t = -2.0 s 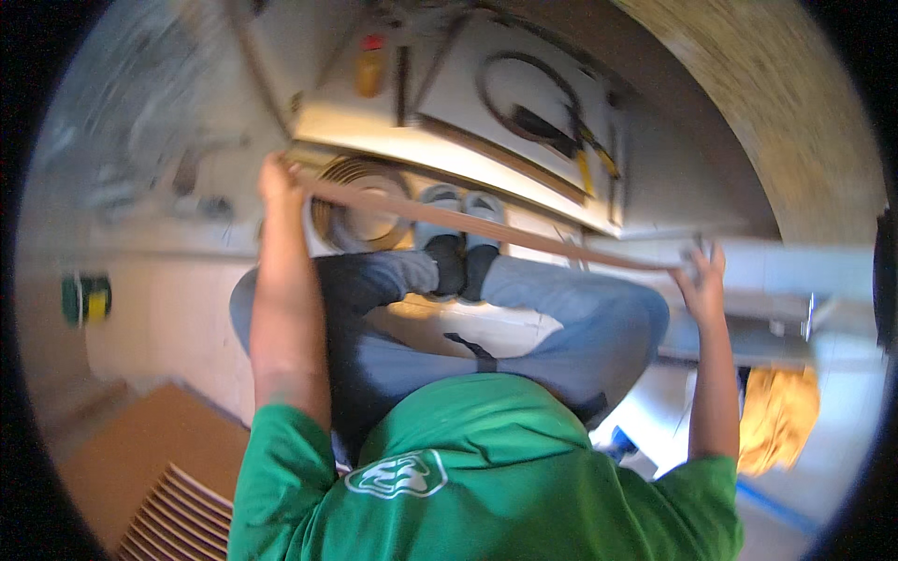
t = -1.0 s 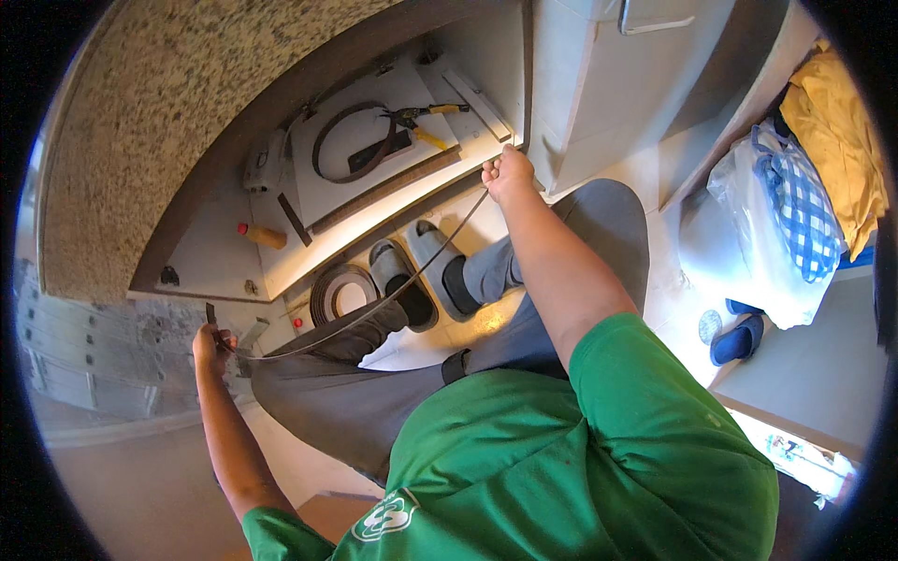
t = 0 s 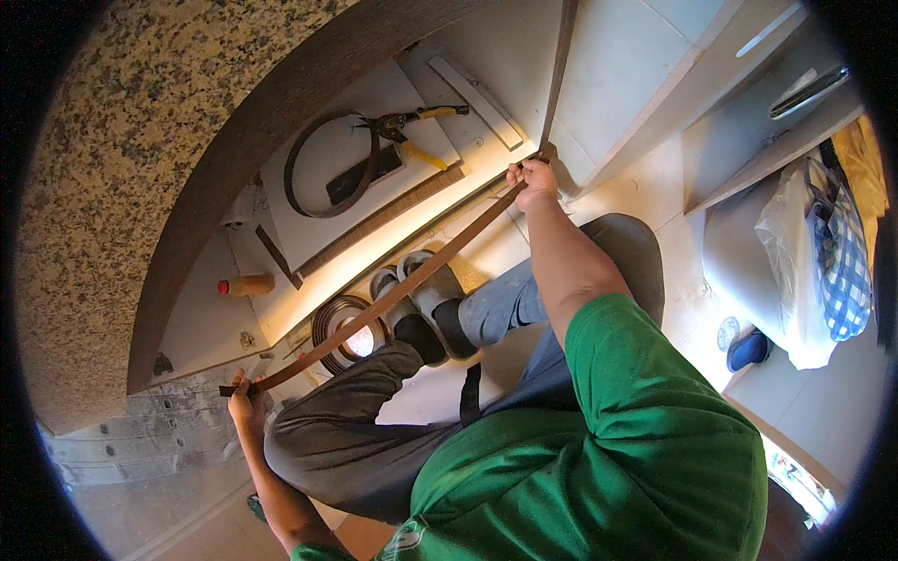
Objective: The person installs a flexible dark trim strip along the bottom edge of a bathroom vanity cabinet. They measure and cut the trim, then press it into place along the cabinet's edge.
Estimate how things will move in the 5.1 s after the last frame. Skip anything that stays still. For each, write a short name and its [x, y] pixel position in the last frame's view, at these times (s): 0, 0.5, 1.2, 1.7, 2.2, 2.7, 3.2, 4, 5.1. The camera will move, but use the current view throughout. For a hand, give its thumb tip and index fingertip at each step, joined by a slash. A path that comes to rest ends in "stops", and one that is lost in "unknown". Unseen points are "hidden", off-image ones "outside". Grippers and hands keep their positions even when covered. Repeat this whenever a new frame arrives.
long dark brown trim strip: [397, 295] [401, 311] [396, 319] [387, 261] [391, 269] [413, 286] [405, 286] [404, 290] [409, 299]
left hand: [243, 381]/[241, 370] [243, 384]/[242, 374] [222, 391]/[237, 389] [220, 376]/[234, 379] [251, 383]/[266, 387] [265, 381]/[273, 388] [266, 376]/[276, 385] stops
right hand: [523, 160]/[526, 157] [524, 165]/[526, 166] [525, 166]/[523, 164] [523, 165]/[524, 167] [522, 162]/[529, 163] [534, 170]/[536, 167] [534, 163]/[544, 159] [526, 155]/[534, 153] [526, 150]/[535, 151]

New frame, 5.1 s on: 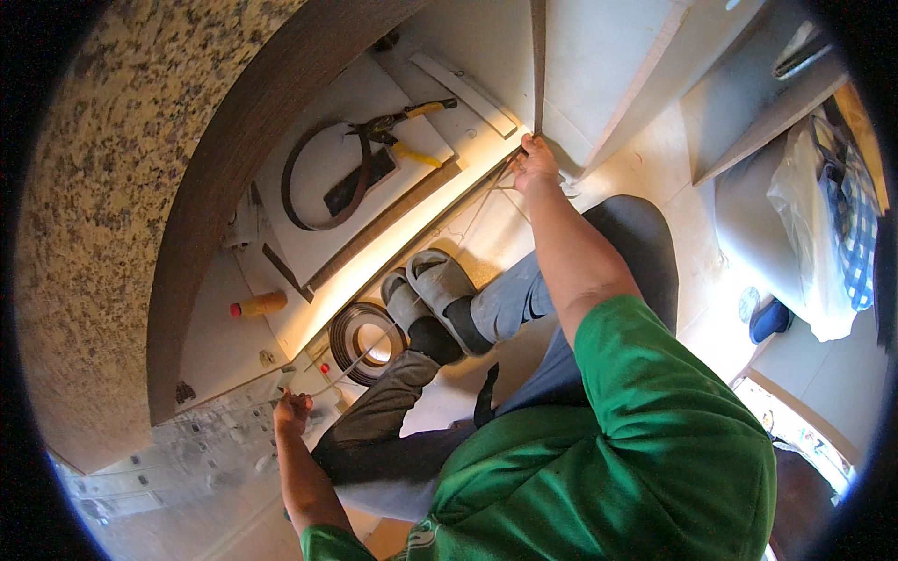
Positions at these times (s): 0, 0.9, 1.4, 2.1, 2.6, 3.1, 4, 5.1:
long dark brown trim strip: [421, 300] [428, 303] [433, 312] [433, 307] [429, 307] [434, 313] [436, 316] [484, 217]
left hand: [285, 387]/[296, 394] [301, 379]/[299, 381] [302, 377]/[302, 379] [300, 380]/[301, 382] [304, 380]/[307, 381] [326, 381]/[323, 380] [418, 305]/[412, 290] [482, 223]/[480, 231]

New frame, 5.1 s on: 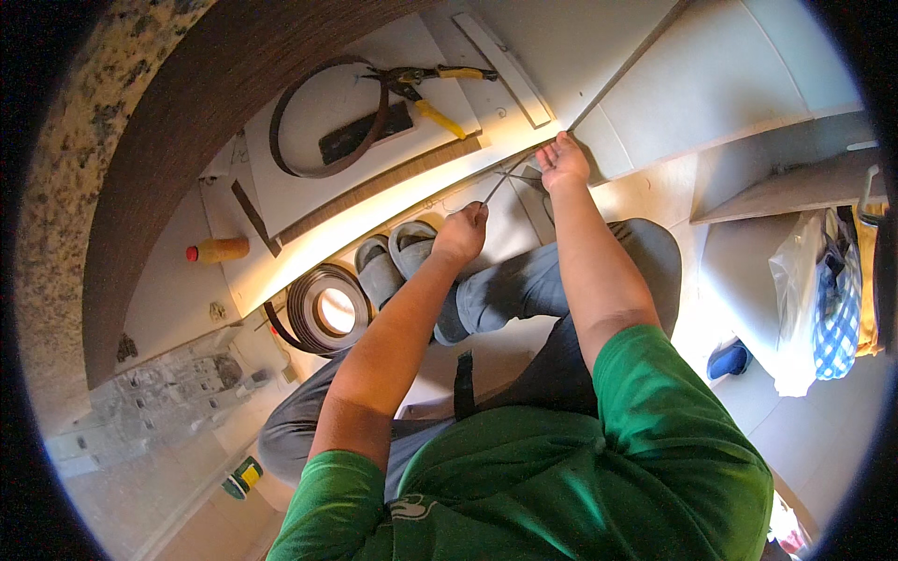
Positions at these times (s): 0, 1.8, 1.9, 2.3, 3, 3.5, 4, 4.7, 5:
long dark brown trim strip: [485, 201] [481, 197] [481, 197] [476, 192] [475, 193] [474, 191] [470, 185] stops
left hand: [485, 207]/[479, 214] [479, 208]/[473, 217] [477, 208]/[473, 217] [477, 201]/[470, 201] [473, 202]/[470, 209] [473, 202]/[467, 211] [466, 195]/[461, 200] [464, 190]/[456, 190] [464, 190]/[455, 191]
right hand: [561, 136]/[560, 133] [562, 139]/[559, 139] [562, 140]/[558, 139] [547, 140]/[544, 139] [542, 134]/[549, 138] [548, 133]/[548, 135] [533, 137]/[532, 141] [527, 143]/[523, 145] [526, 142]/[523, 144]

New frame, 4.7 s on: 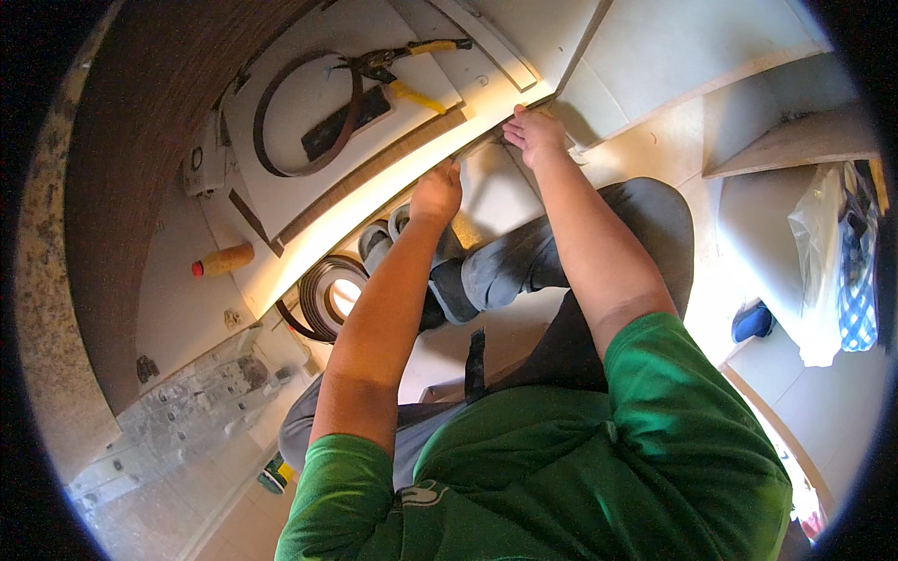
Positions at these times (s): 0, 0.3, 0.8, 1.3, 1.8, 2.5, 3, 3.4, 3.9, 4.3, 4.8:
long dark brown trim strip: [456, 157] [456, 157] [424, 180] stops
left hand: [457, 165]/[450, 166] [457, 165]/[449, 167] [428, 189]/[419, 195] [428, 185]/[417, 194] [426, 185]/[416, 194] [425, 187]/[415, 195] [429, 186]/[420, 197] [431, 185]/[422, 195] stops
right hand: [517, 108]/[513, 111] [516, 107]/[514, 110] [504, 113]/[503, 116] [504, 127]/[500, 124] [538, 105]/[539, 102] [493, 133]/[496, 129] [498, 120]/[493, 125] [484, 132]/[482, 134] [485, 130]/[483, 134] [494, 119]/[493, 126] [495, 121]/[491, 128]

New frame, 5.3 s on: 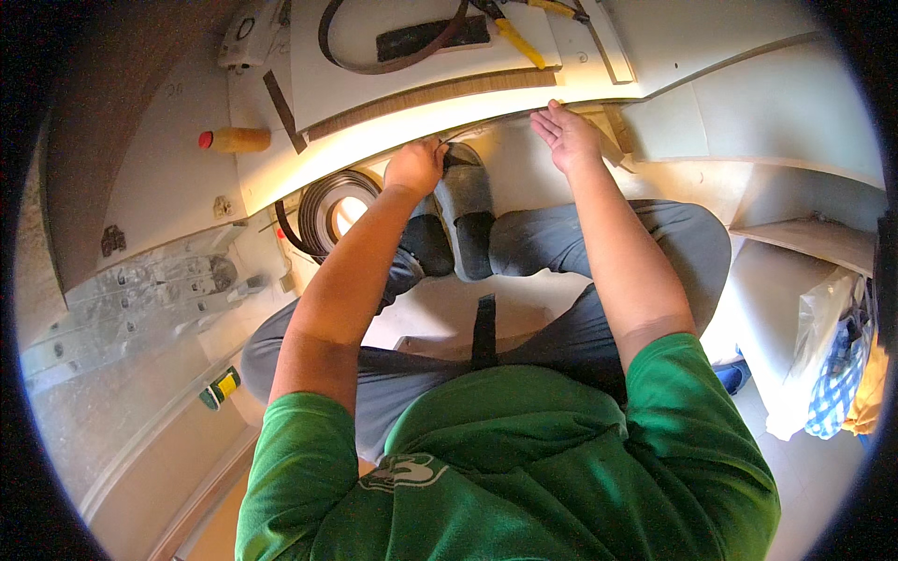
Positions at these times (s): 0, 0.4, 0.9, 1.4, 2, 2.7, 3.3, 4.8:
long dark brown trim strip: [445, 139] [436, 140] [435, 138] [425, 144] [395, 153] [411, 179] [413, 179] [430, 168]
left hand: [446, 147]/[432, 152] [437, 145]/[426, 150] [437, 144]/[424, 150] [427, 150]/[412, 157] [488, 128]/[490, 124] [477, 122]/[488, 120] [477, 124]/[486, 121] [513, 124]/[518, 119]
right hand: [552, 106]/[547, 105] [532, 110]/[527, 111] [530, 109]/[524, 112] [523, 109]/[518, 113] [528, 108]/[523, 111] [528, 108]/[522, 111] [533, 120]/[530, 116] [572, 115]/[569, 107]

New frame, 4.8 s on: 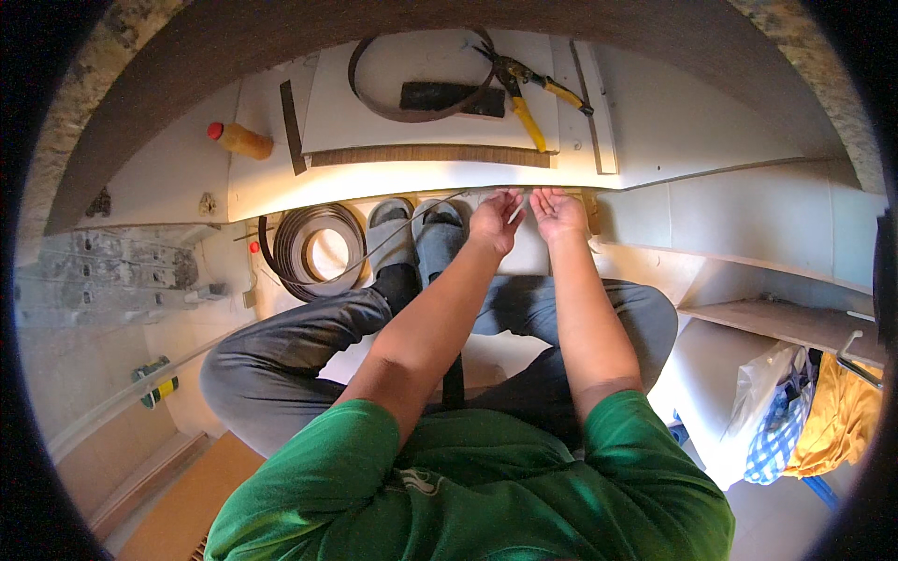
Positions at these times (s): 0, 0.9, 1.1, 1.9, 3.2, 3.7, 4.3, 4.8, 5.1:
long dark brown trim strip: [414, 219] [411, 220] [406, 226] [383, 238] [370, 243] [383, 249] stops
left hand: [499, 194]/[505, 189] [517, 193]/[519, 189] [510, 194]/[512, 189] [464, 193]/[470, 189] [434, 191]/[431, 188] [426, 183]/[433, 183] [430, 179]/[436, 184] stops
right hand: [553, 194]/[552, 185] [554, 192]/[550, 186] [546, 191]/[540, 186] [519, 192]/[515, 188] [507, 175]/[506, 177] [518, 170]/[517, 169] [521, 170]/[520, 170] [515, 170]/[515, 179] [484, 171]/[483, 181]

